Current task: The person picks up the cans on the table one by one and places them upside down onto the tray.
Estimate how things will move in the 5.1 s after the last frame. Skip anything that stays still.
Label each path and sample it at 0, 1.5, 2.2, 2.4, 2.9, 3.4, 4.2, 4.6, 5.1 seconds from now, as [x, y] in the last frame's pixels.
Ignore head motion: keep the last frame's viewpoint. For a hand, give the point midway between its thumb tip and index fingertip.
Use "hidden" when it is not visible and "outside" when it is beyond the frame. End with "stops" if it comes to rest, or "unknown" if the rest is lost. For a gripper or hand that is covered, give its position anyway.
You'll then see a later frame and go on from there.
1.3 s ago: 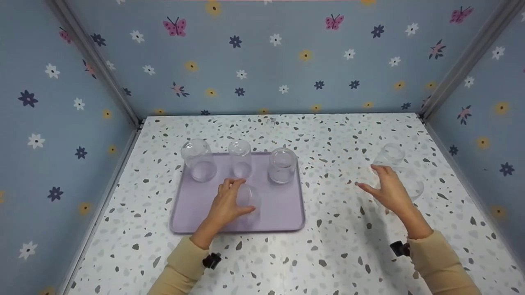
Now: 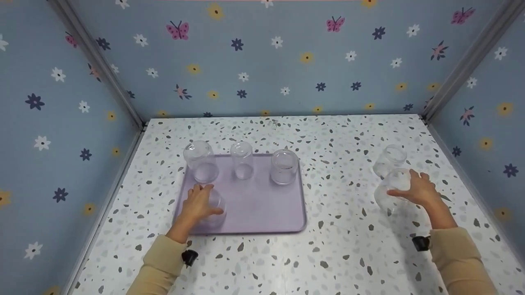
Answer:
short clear plastic jar: [209, 208] [193, 209] stops
large wide clear plastic jar: [395, 192] [392, 191] [380, 187] [377, 187] [365, 188] [355, 193] [337, 196] [327, 196] [311, 197]
left hand: [212, 194] [195, 199] [196, 197] [197, 193] [204, 188] [222, 189] [249, 188] [255, 185] [264, 184]
right hand: [393, 177] [389, 175] [382, 172] [378, 171] [370, 173] [361, 181] [347, 187] [337, 186] [324, 188]

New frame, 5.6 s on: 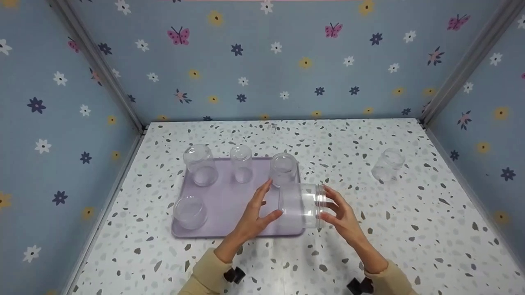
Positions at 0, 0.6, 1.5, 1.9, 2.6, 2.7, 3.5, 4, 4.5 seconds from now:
large wide clear plastic jar: [302, 206] [296, 207] [283, 206] [267, 206] [250, 209] [248, 210] [239, 210] stops
left hand: [270, 191] [273, 193] [268, 192] [263, 193] [250, 193] [249, 193] [244, 194] stops
right hand: [314, 196] [308, 196] [308, 189] [313, 187] [326, 177] [328, 175] [351, 152] [361, 142] [370, 145]

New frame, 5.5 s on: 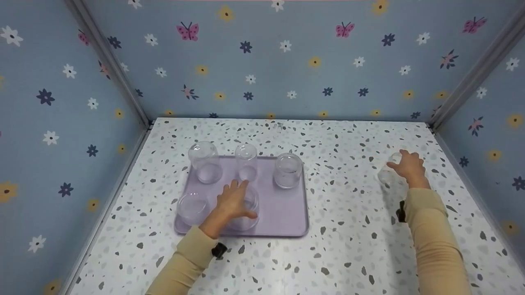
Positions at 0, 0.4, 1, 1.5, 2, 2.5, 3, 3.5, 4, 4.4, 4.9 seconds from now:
slim clear plastic jar: [395, 169] [395, 169] [388, 165] [377, 161] [364, 164] [349, 170] [332, 180] [316, 187] [307, 194] [306, 196] [301, 195]
left hand: [246, 194] [247, 194] [248, 193] [248, 189] [252, 184] [260, 178] [270, 176] [276, 177] [281, 184] stops
right hand: [389, 153] [389, 154] [387, 150] [377, 149] [368, 154] [356, 162] [344, 173] [331, 179] [322, 184] [320, 186] [316, 186]

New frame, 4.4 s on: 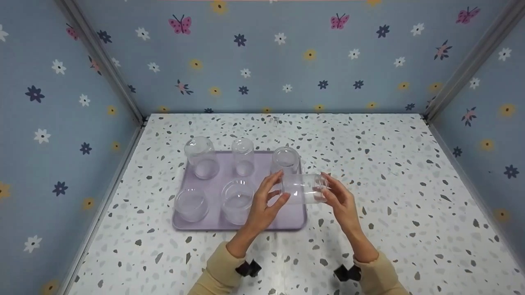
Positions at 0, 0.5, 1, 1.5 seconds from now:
slim clear plastic jar: [304, 188] [299, 188] [291, 193] [286, 198]

